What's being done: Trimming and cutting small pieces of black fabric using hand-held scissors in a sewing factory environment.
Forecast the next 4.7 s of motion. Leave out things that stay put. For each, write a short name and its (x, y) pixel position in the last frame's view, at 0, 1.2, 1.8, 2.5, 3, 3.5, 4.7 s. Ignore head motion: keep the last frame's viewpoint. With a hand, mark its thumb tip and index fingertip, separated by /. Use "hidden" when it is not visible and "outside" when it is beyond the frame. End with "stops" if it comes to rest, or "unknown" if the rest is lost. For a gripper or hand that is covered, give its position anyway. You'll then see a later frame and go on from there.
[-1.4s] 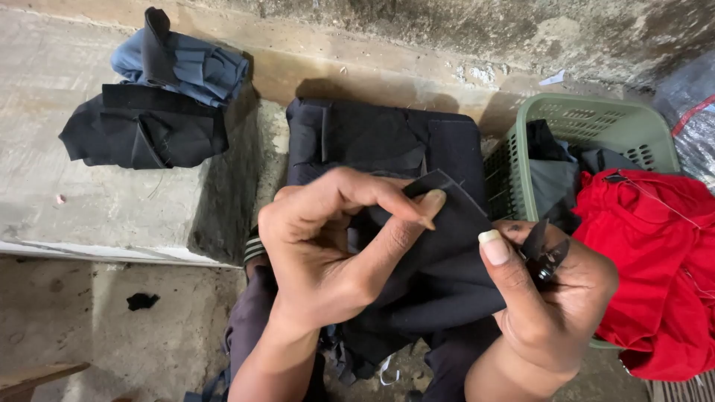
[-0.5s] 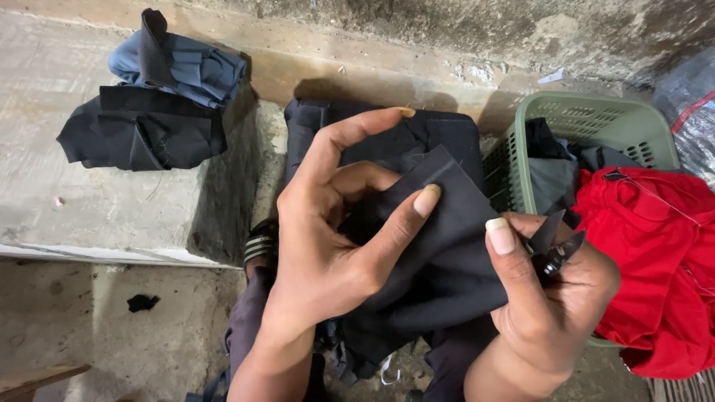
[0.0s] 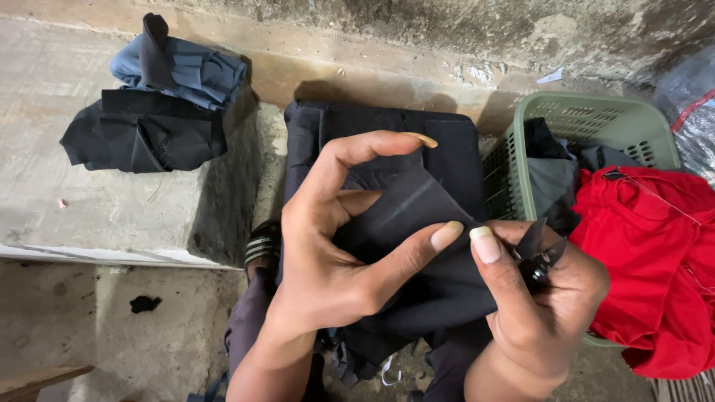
black fabric piece with chalk line: (422, 223) (406, 250) (404, 254) stops
black thread snips: (538, 259) (476, 262) (469, 261) stops
left hand: (448, 222)/(413, 145) (443, 250)/(407, 157) (439, 255)/(413, 164) (440, 254)/(413, 161) (441, 254)/(412, 164) (440, 253)/(414, 164) (438, 258)/(413, 170)
right hand: (486, 236)/(480, 243) (499, 254)/(509, 321) (485, 253)/(505, 320) (483, 253)/(510, 313) (482, 251)/(510, 313) (481, 252)/(511, 315) (479, 252)/(494, 319)

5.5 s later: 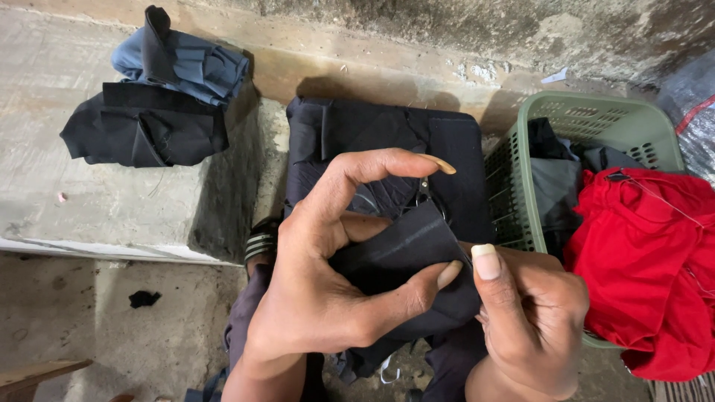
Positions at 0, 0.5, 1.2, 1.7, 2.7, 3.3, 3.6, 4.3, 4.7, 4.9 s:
black fabric piece with chalk line: (411, 257) (401, 243) (395, 249) (398, 256) (399, 254) (397, 254) (398, 254) (403, 264) stops
black thread snips: (469, 261) (507, 275) (485, 263) (479, 266) (476, 261) (475, 261) (476, 260) (482, 270) stops
left hand: (450, 260)/(427, 167) (443, 238)/(410, 154) (444, 243)/(404, 160) (446, 251)/(413, 168) (447, 244)/(413, 164) (447, 246)/(413, 166) (446, 246)/(412, 167) (457, 259)/(430, 175) stops
right hand: (486, 253)/(499, 316) (462, 256)/(473, 265) (514, 242)/(455, 246) (496, 246)/(512, 311) (495, 241)/(497, 307) (491, 242)/(495, 306) (491, 242)/(502, 305) (499, 243)/(503, 313) stops

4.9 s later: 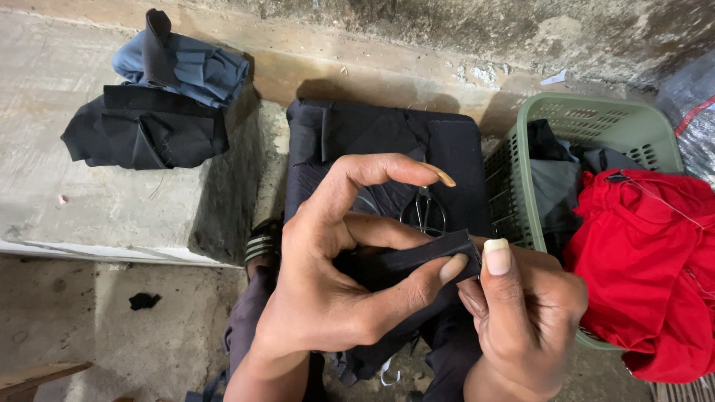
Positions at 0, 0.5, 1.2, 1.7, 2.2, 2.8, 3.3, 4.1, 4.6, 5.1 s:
black thread snips: (478, 276) (478, 275) (475, 272) (479, 273) (476, 272) (479, 274) (475, 271) (478, 272) (476, 273) (491, 258)
left hand: (455, 261)/(427, 177) (454, 260)/(425, 178) (453, 261)/(422, 178) (457, 263)/(431, 181) (458, 265)/(429, 183) (458, 265)/(431, 182) (454, 266)/(430, 180) (460, 270)/(434, 184) (458, 273)/(433, 183) (459, 268)/(440, 186)
right hand: (496, 246)/(498, 315) (494, 247)/(449, 278) (487, 246)/(488, 312) (494, 243)/(492, 311) (492, 244)/(497, 311) (497, 245)/(443, 256) (491, 241)/(488, 312) (492, 245)/(489, 309) (488, 243)/(493, 312) (521, 234)/(454, 229)

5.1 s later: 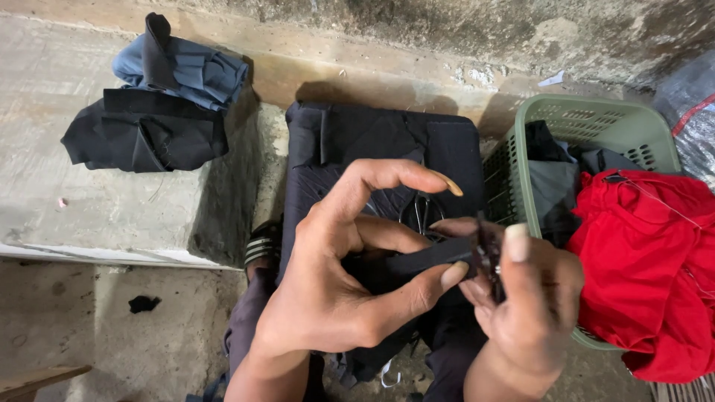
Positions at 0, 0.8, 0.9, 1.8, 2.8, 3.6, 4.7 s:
black fabric piece with chalk line: (398, 270) (402, 276) (403, 278) (411, 268) (442, 269) (428, 287) (438, 261)
black thread snips: (489, 257) (508, 242) (500, 251) (595, 198) (658, 222) (536, 234) (706, 207)
left hand: (456, 267)/(437, 185) (449, 280)/(464, 211) (442, 282)/(470, 212) (461, 275)/(426, 125) (404, 236)/(389, 243) (487, 231)/(429, 204) (457, 225)/(447, 146)
right hand: (518, 233)/(452, 229) (471, 238)/(466, 242) (454, 252)/(453, 246) (543, 178)/(569, 151) (609, 198)/(594, 221) (486, 225)/(488, 223) (669, 171)/(651, 182)

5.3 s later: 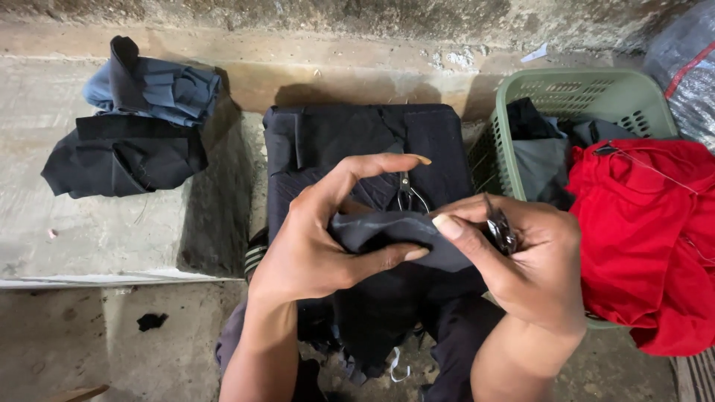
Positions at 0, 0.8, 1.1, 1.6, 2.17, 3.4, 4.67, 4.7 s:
black fabric piece with chalk line: (385, 281) (374, 263) (375, 264) (388, 258) (394, 259) (389, 277) (383, 241) (383, 241)
black thread snips: (499, 228) (673, 189) (559, 190) (553, 195) (573, 188) (525, 227) (601, 182) (599, 182)
left hand: (413, 254)/(410, 167) (384, 228)/(366, 147) (393, 231)/(369, 148) (380, 209)/(372, 186) (374, 206)/(357, 231) (394, 261)/(399, 222) (259, 155)/(246, 132) (257, 144)/(246, 130)
right hand: (446, 218)/(443, 227) (630, 148)/(614, 169) (525, 198)/(516, 186) (493, 193)/(499, 204) (521, 181)/(519, 195) (461, 215)/(471, 225) (546, 165)/(553, 171) (544, 163)/(554, 169)

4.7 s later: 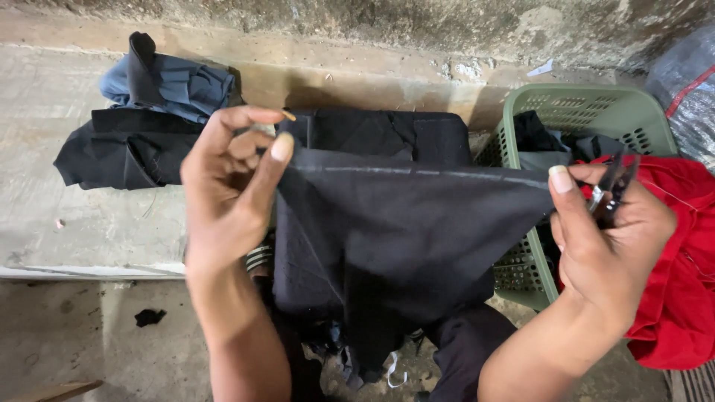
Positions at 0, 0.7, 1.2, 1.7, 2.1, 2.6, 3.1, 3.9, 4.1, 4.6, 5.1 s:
black fabric piece with chalk line: (402, 240) (419, 243) (425, 255) (415, 276) (419, 274) (387, 297) (363, 307) outside outside outside outside
black thread snips: (611, 192) (607, 187) (557, 220) (484, 237) (557, 212) (688, 195) outside hidden hidden hidden outside
left hand: (289, 141)/(279, 127) (403, 187)/(341, 193) (429, 215)/(366, 199) (445, 246)/(390, 220) (435, 249)/(376, 217) (394, 277)/(367, 216) (328, 251)/(330, 230) (409, 375)/(365, 397) (382, 341)/(410, 338) (423, 392)/(360, 400) outside
right hand: (559, 172)/(567, 178) (557, 168)/(566, 176) (498, 216)/(510, 162) (434, 229)/(433, 237) (501, 187)/(499, 200) (637, 160)/(609, 182) outside/(699, 171) unknown

